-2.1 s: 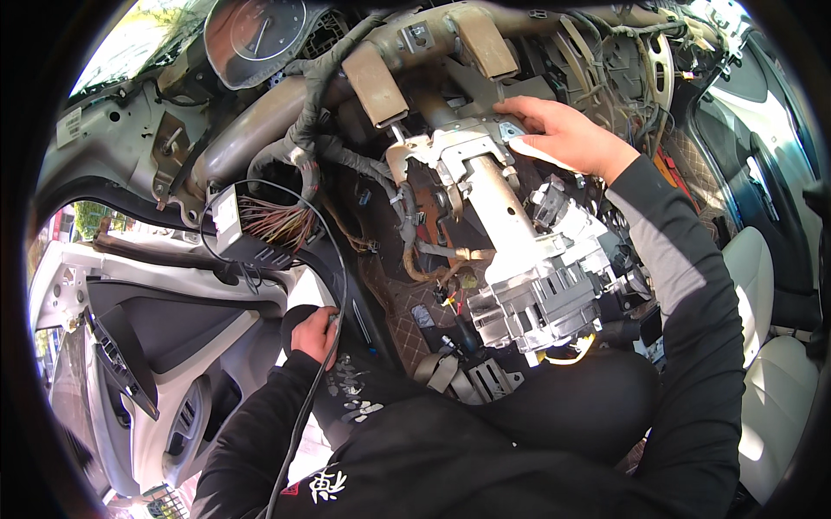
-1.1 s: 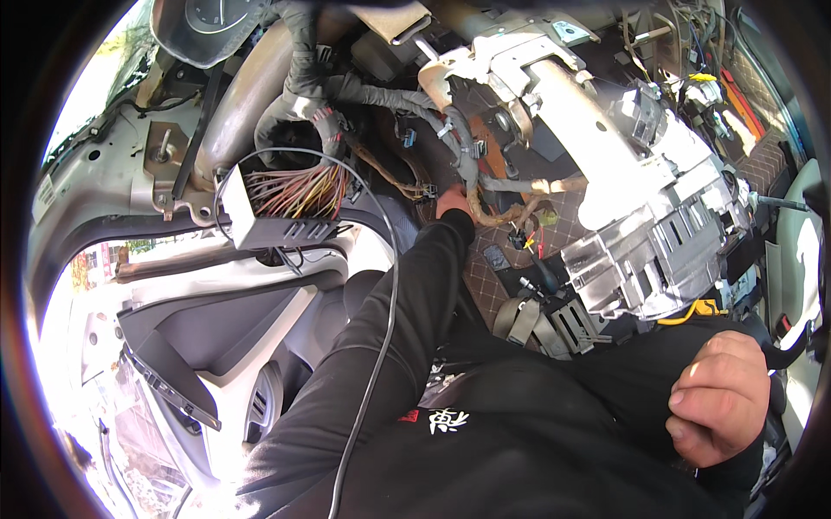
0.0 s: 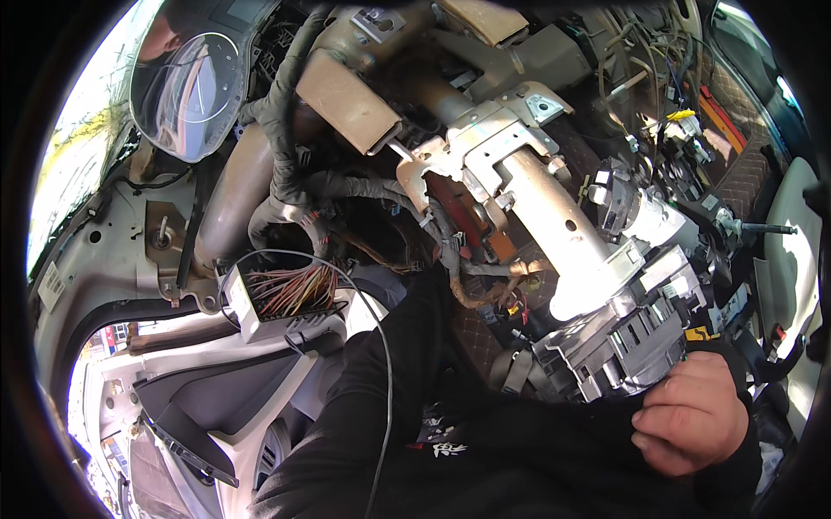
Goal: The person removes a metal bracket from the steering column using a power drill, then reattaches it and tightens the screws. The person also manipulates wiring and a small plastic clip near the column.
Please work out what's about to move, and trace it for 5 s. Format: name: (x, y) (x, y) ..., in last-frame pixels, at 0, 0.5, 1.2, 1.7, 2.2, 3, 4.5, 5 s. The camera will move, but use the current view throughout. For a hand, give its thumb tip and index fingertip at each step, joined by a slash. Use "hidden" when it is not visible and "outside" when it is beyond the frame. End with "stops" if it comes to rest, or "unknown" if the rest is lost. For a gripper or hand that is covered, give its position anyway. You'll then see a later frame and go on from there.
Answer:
small metal bracket clip: hidden (531, 402) (539, 442) (496, 381) (433, 227) (431, 185) (429, 164) (430, 165)
left hand: (452, 245)/(451, 250) (504, 391)/(509, 395) (517, 434)/(537, 430) (473, 375)/(489, 368) (416, 214)/(418, 214) (410, 172)/(424, 183) (412, 149)/(428, 153) (415, 144)/(431, 148)
right hand: (637, 434)/(642, 419) (564, 446)/(559, 437) (555, 442)/(561, 445) (504, 395)/(506, 384) (437, 226)/(426, 227) (441, 191)/(441, 186) (419, 190)/(439, 147) (421, 199)/(440, 150)

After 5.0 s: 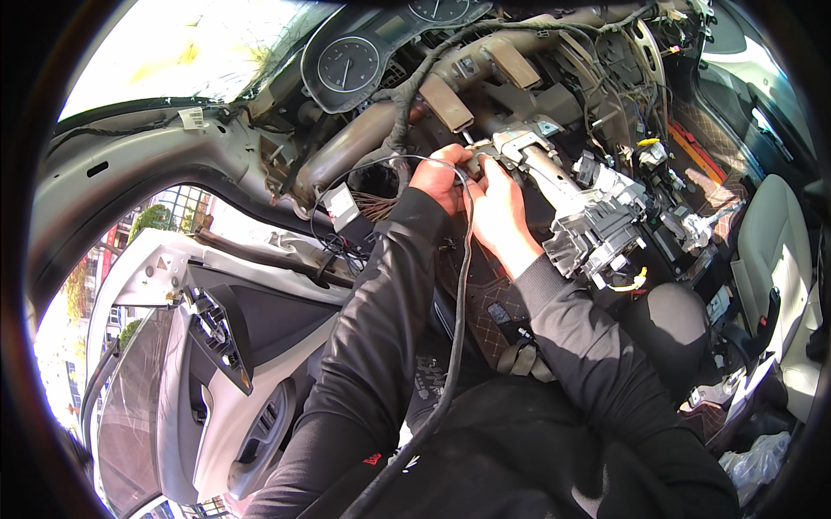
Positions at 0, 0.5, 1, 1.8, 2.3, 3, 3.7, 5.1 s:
small metal bracket clip: (474, 166) (473, 166) (474, 164) (474, 164) (454, 206) (478, 189) (487, 165) (486, 158)
left hand: (464, 153)/(475, 156) (464, 154)/(473, 167) (465, 148)/(470, 165) (471, 151)/(477, 155) (446, 184)/(456, 183) (436, 180)/(449, 176) (468, 156)/(467, 151) (470, 155)/(470, 154)
right hand: (468, 182)/(482, 157) (467, 181)/(479, 159) (466, 186)/(479, 161) (467, 199)/(483, 164) (479, 200)/(484, 194) (487, 188)/(477, 193) (490, 168)/(479, 170) (464, 192)/(485, 167)

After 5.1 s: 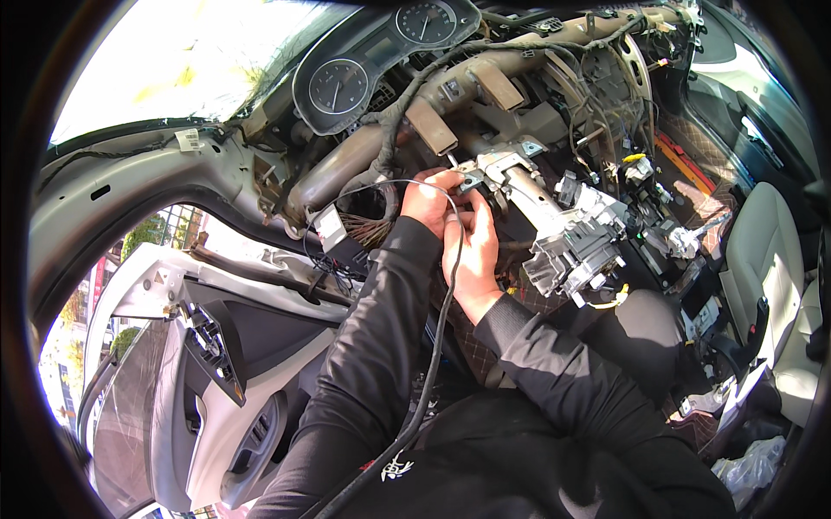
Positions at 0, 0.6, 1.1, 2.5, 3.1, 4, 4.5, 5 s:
left hand: (456, 176)/(457, 174) (455, 174)/(464, 177) (456, 173)/(457, 172) (476, 187)/(452, 170) (464, 190)/(458, 174) (466, 195)/(470, 177) (531, 156)/(503, 148) (529, 154)/(508, 146)
right hand: (449, 213)/(471, 187) (451, 224)/(475, 188) (449, 228)/(468, 187) (542, 367)/(533, 340) (710, 328)/(704, 324) (701, 292)/(697, 286) (544, 153)/(540, 133) (540, 150)/(537, 142)

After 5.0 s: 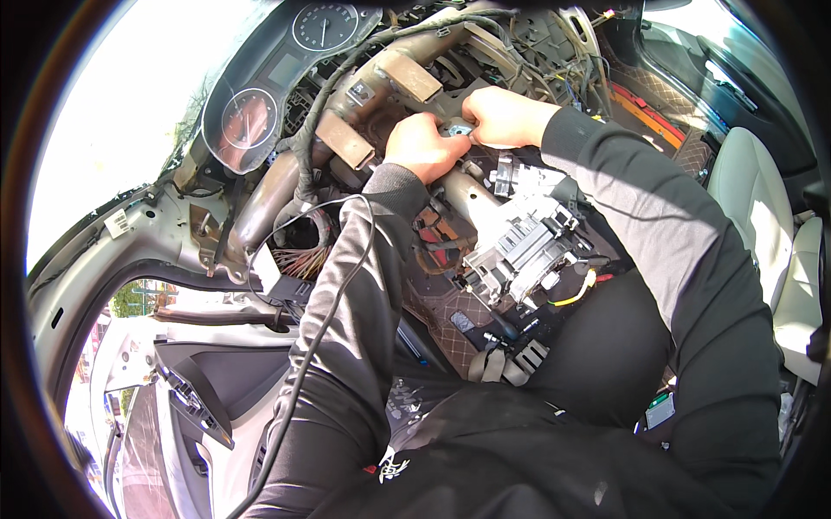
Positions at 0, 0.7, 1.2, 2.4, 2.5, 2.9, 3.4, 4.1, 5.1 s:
small metal bracket clip: hidden (397, 190) (399, 189) (396, 183) (396, 182) (397, 185) (380, 182) (375, 182) (396, 184)
long chrome socket wrench: hidden hidden hidden hidden hidden hidden (671, 407) (636, 391) (642, 392)
left hand: (464, 140)/(443, 134) (406, 212)/(376, 184) (405, 200)/(379, 178) (405, 190)/(385, 170) (404, 190)/(385, 168) (405, 191)/(392, 176) (386, 186)/(376, 170) (380, 186)/(369, 169) (403, 193)/(382, 175)
right hand: (476, 134)/(473, 124) (466, 137)/(457, 121) (465, 137)/(454, 122) (677, 295)/(664, 281) (683, 300)/(664, 289) (680, 294)/(662, 286) (654, 290)/(642, 272) (623, 410)/(624, 411) (636, 412)/(640, 410)

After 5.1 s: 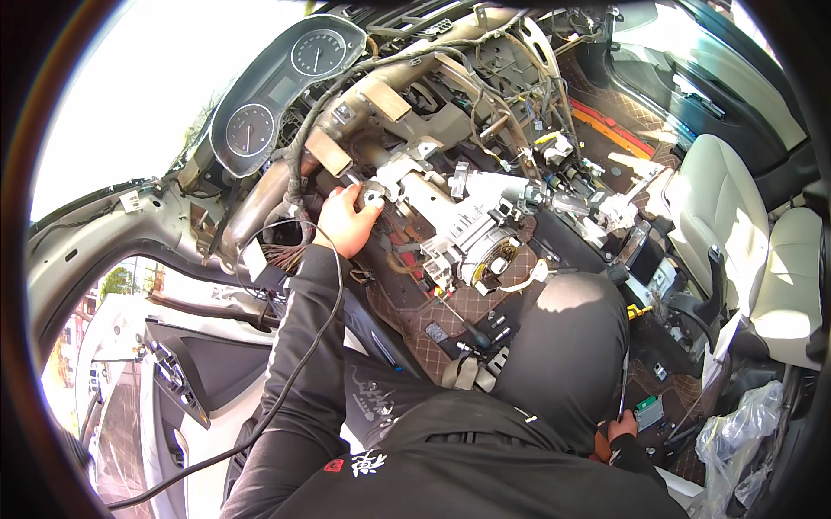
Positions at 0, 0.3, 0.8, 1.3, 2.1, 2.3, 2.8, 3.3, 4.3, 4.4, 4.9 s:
small metal bracket clip: (373, 196) (373, 196) (351, 180) (339, 181) (370, 197) (369, 198) (375, 196) (377, 196) stops
long chrome socket wrench: (622, 400) (638, 388) (689, 352) (698, 350) (608, 259) (617, 240) (587, 161) (567, 178) (525, 198) (531, 187) (530, 199)
left hand: (378, 203)/(361, 188) (380, 203)/(363, 189) (356, 186)/(348, 174) (341, 185)/(336, 173) (377, 203)/(358, 188) (376, 205)/(358, 194) (380, 205)/(361, 190) (383, 204)/(364, 190) stops
right hand: (617, 421)/(621, 418) (628, 414)/(629, 410) (662, 379)/(662, 375) (680, 364)/(680, 358) (605, 281)/(608, 293) (613, 267)/(617, 282) (615, 184)/(609, 171) (563, 189)/(549, 163) (527, 187)/(505, 162) (547, 181)/(524, 155) (527, 188)/(524, 171)

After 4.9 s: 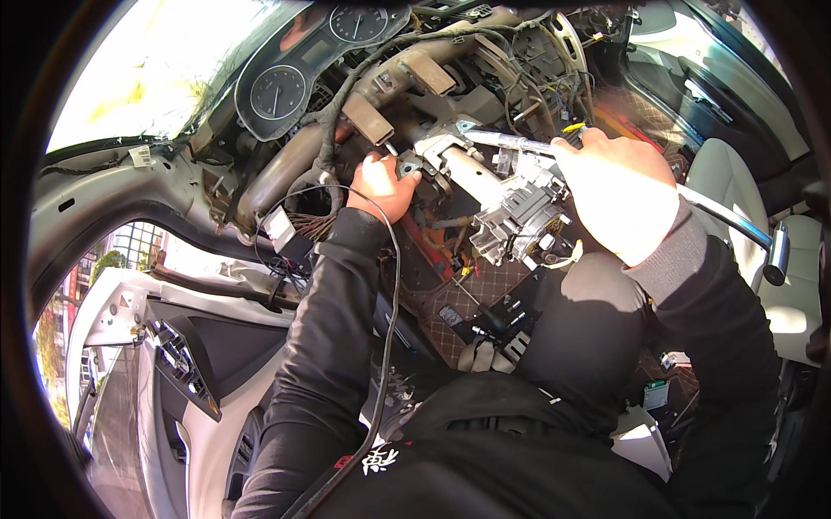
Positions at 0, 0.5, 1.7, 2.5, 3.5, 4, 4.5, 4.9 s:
long chrome socket wrench: (623, 173) (624, 175) (626, 195) (616, 193) (587, 235) (571, 228) (622, 212) (617, 186)
left hand: (415, 177)/(393, 165) (415, 174)/(394, 166) (415, 172)/(393, 162) (411, 188)/(390, 161) (407, 192)/(390, 155) (408, 188)/(393, 155) (465, 179)/(453, 152) (547, 162)/(529, 155)
right hand: (579, 169)/(575, 153) (579, 169)/(573, 155) (585, 190)/(572, 156) (574, 192)/(564, 155) (549, 235)/(530, 198) (524, 223)/(519, 198) (607, 214)/(599, 184) (606, 322)/(624, 288)

